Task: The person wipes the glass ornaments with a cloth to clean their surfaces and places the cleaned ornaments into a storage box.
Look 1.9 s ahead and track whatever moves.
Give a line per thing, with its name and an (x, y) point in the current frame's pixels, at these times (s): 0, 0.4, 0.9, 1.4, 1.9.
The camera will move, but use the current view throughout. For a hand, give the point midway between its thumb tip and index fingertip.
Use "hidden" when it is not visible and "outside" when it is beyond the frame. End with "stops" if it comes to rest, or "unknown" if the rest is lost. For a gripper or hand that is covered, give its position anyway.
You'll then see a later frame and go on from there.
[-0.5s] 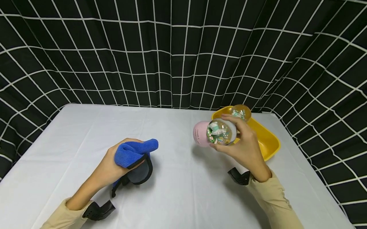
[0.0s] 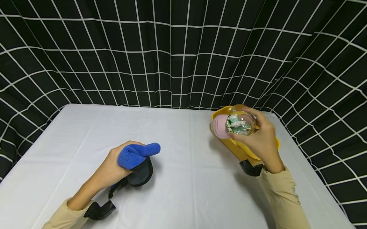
snow globe with pink base: (235, 125) (253, 123) (251, 130) (249, 134) (247, 135)
blue and gray cleaning cloth: (138, 162) (137, 162) (136, 160) (152, 172) (160, 173)
left hand: (147, 155) (147, 156) (144, 155) (160, 167) (175, 176)
right hand: (240, 122) (257, 120) (255, 126) (252, 131) (251, 132)

